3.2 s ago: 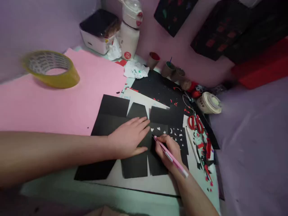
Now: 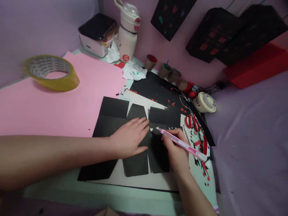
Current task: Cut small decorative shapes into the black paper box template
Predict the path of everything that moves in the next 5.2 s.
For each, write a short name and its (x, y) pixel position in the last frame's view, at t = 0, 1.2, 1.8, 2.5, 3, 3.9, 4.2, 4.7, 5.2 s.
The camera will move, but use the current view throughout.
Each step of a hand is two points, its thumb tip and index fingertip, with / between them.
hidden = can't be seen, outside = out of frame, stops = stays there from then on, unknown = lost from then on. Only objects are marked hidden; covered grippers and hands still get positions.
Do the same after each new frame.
pink pen-style craft knife: (183, 145) (167, 152) (168, 155) (173, 147) (177, 141) (175, 140) stops
right hand: (164, 133)/(165, 135) (156, 137)/(156, 141) (156, 139)/(156, 144) unknown

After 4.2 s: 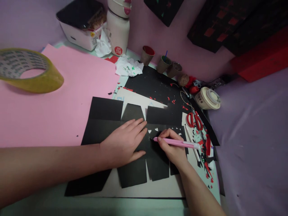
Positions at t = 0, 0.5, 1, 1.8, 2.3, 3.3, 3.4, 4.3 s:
pink pen-style craft knife: (176, 143) (176, 143) (176, 142) (176, 142) (176, 143) (190, 144) (184, 145) (173, 159)
right hand: (158, 138)/(161, 142) (157, 138)/(161, 142) (158, 137)/(161, 141) (158, 137)/(162, 142) (157, 137)/(161, 142) (172, 134)/(168, 135) (166, 137)/(166, 137) (156, 141)/(157, 145)

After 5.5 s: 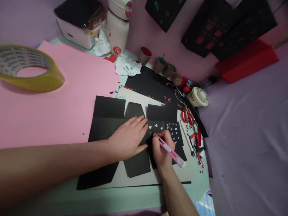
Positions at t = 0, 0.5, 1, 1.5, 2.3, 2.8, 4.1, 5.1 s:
pink pen-style craft knife: (169, 150) (170, 150) (171, 150) (170, 150) (171, 148) (171, 149) (171, 149) (175, 146)

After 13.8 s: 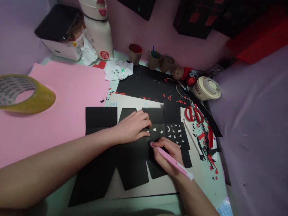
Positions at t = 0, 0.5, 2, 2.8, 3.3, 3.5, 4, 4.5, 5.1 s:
pink pen-style craft knife: (172, 161) (172, 160) (173, 157) (174, 158) (173, 158) (173, 158) (178, 157) (173, 161) (167, 167)
right hand: (155, 148)/(152, 149) (155, 147)/(153, 148) (156, 145)/(153, 147) (157, 145)/(155, 148) (155, 146)/(154, 147) (155, 146)/(154, 147) (161, 145)/(159, 146) (155, 143)/(156, 147) (151, 145)/(152, 149)

